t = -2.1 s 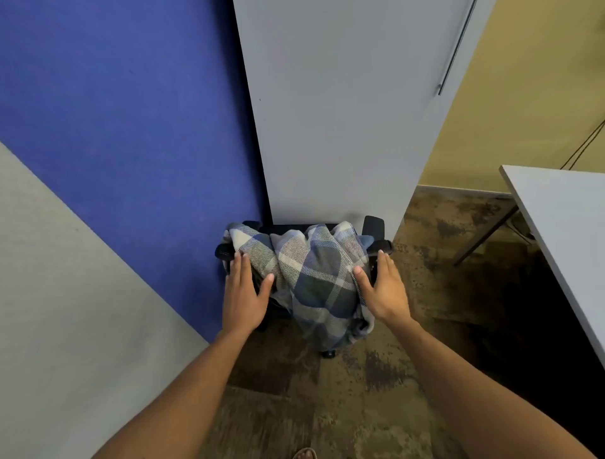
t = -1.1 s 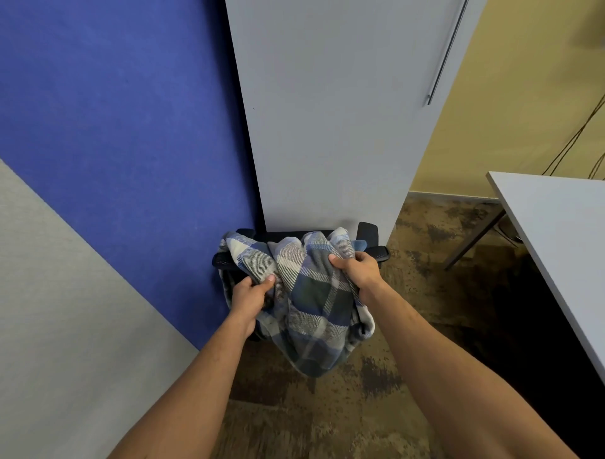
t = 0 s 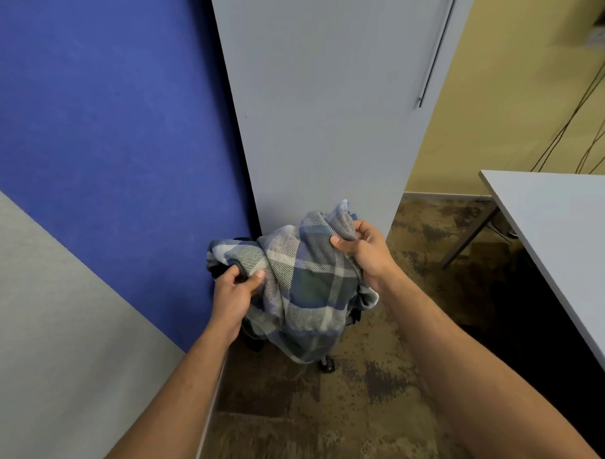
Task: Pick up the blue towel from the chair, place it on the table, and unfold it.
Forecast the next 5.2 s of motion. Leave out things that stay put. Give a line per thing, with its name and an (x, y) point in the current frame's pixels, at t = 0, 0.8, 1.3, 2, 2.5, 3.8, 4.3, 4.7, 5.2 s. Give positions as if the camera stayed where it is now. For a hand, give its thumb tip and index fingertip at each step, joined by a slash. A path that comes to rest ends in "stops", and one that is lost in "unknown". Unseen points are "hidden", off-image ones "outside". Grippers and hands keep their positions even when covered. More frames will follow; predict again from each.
plaid flannel shirt: (298, 282) (428, 239) outside outside outside outside outside outside outside
blue towel: (354, 217) hidden hidden hidden hidden outside outside outside outside
left hand: (260, 271)/(260, 262) (409, 204)/(413, 193) (586, 221)/(600, 210) outside outside outside outside outside outside
right hand: (334, 241)/(342, 231) (542, 215)/(557, 204) outside outside outside outside outside outside outside

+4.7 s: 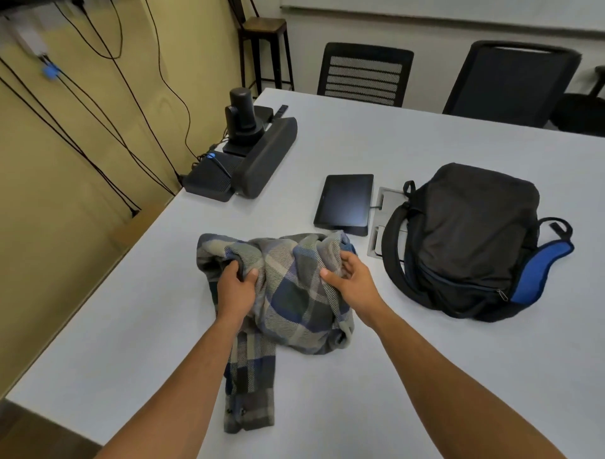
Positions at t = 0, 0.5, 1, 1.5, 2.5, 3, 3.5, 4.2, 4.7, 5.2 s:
plaid flannel shirt: (279, 298) (269, 296) (265, 299) (266, 300) (265, 306) stops
blue towel: (362, 231) (326, 262) (326, 275) (334, 265) (434, 297) (506, 340) (563, 430) outside outside outside
left hand: (255, 269)/(251, 261) (300, 285)/(278, 261) (305, 293)/(303, 265) (277, 261)/(285, 254) (268, 283)/(273, 272) (451, 369)/(431, 307) (522, 410)/(502, 367) outside outside (580, 390)/outside
right hand: (320, 271)/(329, 254) (304, 294)/(308, 268) (343, 275)/(342, 262) (398, 254)/(397, 243) outside outside outside outside outside outside

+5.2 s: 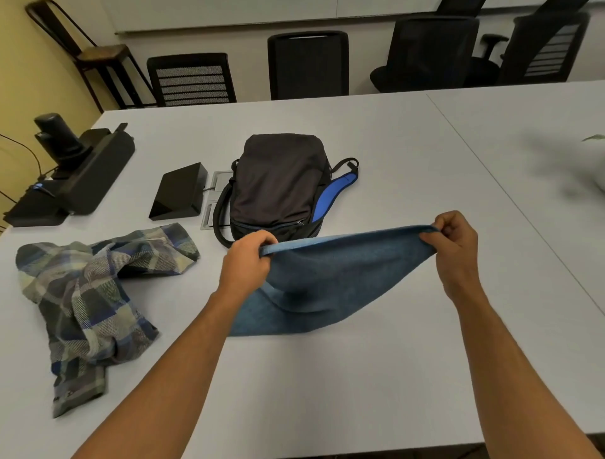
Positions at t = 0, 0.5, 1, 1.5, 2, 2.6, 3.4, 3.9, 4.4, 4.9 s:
blue towel: (321, 281) (305, 280) (270, 313) (299, 301) (385, 286) (412, 317) (382, 316) (350, 299) (344, 308) (344, 309)
left hand: (266, 255)/(277, 248) (273, 225)/(276, 216) (296, 257)/(280, 243) (284, 301)/(285, 292) (279, 325)/(278, 324) (252, 339)/(253, 329) (243, 277)/(251, 261) (250, 252)/(253, 250) (264, 289)/(251, 276) (269, 354)/(242, 342)
right hand: (423, 237)/(435, 234) (379, 241)/(390, 216) (294, 249)/(288, 242) (349, 216)/(345, 213) (497, 198)/(492, 202) (540, 251)/(536, 254) (513, 226)/(510, 229) (438, 222)/(437, 222) (412, 274)/(423, 260) (441, 340)/(446, 325)

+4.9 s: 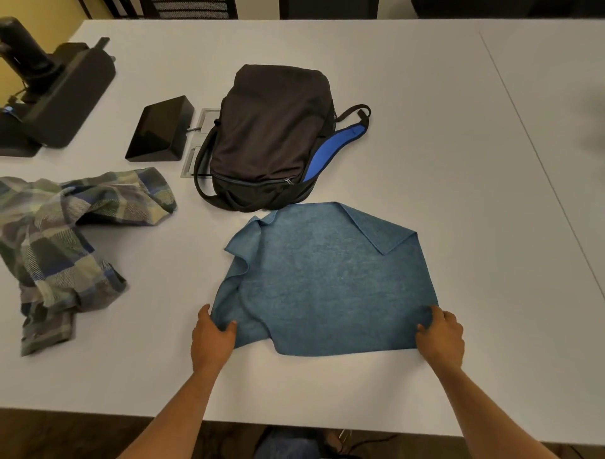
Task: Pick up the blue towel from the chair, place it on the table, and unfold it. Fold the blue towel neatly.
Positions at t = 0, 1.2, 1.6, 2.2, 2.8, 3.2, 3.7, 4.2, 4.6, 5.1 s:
blue towel: (323, 284) (322, 311) (322, 318) (321, 320) (320, 320) (320, 320) (318, 319) (323, 316) stops
left hand: (234, 323)/(209, 307) (183, 367)/(183, 357) (183, 377)/(184, 368) (183, 382)/(177, 365) (292, 353)/(284, 333) (309, 339)/(301, 312) stops
right hand: (422, 329)/(432, 313) (442, 377)/(458, 351) (441, 391)/(452, 360) (439, 401)/(441, 381) (386, 368)/(392, 345) (352, 349)/(358, 324) (386, 279)/(404, 263) (382, 280)/(399, 259) (381, 322)/(399, 299) (411, 371)/(433, 347)

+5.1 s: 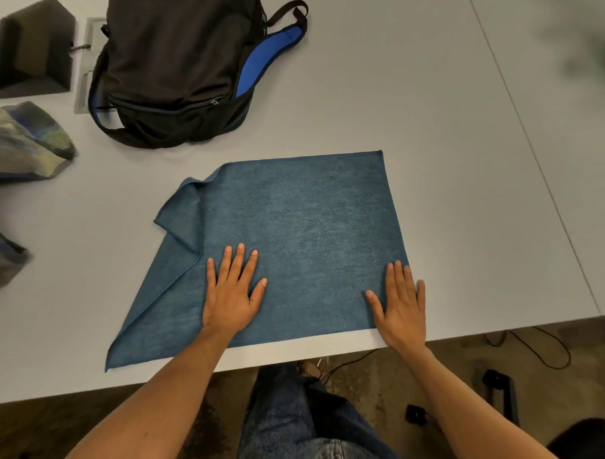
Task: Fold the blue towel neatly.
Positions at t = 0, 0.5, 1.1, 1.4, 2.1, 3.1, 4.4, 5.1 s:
blue towel: (272, 254) (272, 254) (269, 251) (270, 249) (270, 249) (270, 249) (240, 256) (216, 257)
left hand: (261, 281)/(250, 252) (260, 279)/(250, 253) (173, 251)/(157, 232) (176, 240)/(161, 221) (185, 234)/(171, 213) (185, 330)/(167, 303) (112, 321)/(103, 291) (106, 291)/(98, 262)
right hand: (371, 291)/(392, 264) (336, 281)/(356, 252) (324, 274)/(342, 247) (306, 244)/(322, 216) (305, 240)/(322, 212) (382, 296)/(402, 275) (305, 281)/(305, 252) (216, 308)/(221, 288)

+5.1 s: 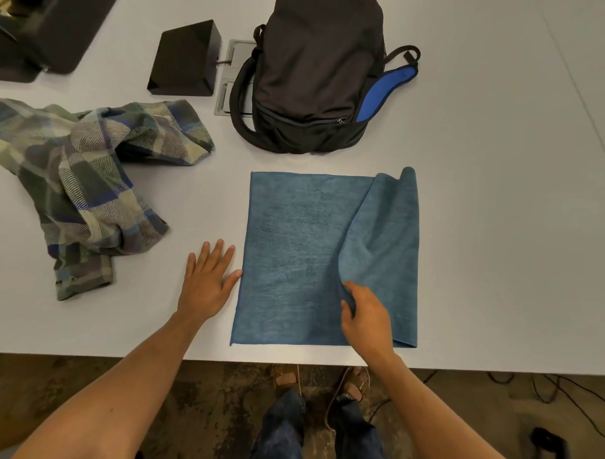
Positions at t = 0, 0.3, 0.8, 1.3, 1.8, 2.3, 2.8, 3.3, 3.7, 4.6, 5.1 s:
blue towel: (329, 257) (328, 258) (332, 259) (332, 259) (329, 256) (307, 251) (310, 254) (313, 253) (311, 256) (309, 259) (304, 260)
left hand: (238, 271)/(228, 244) (237, 262)/(231, 240) (236, 261)/(230, 239) (236, 261)/(230, 239) (235, 261)/(230, 239) (236, 261)/(230, 239) (238, 263)/(230, 238) (280, 285)/(273, 288) (315, 302)/(305, 306) (246, 326)/(242, 339) (231, 330)/(228, 340)
right hand: (340, 302)/(343, 285) (343, 266)/(348, 273) (351, 219)/(364, 230) (351, 221)/(360, 229) (349, 214)/(352, 222) (281, 222)/(284, 228) (315, 261)/(323, 253) (358, 293)/(363, 271) (362, 294)/(365, 271) (351, 308)/(362, 278) (357, 316)/(371, 290)

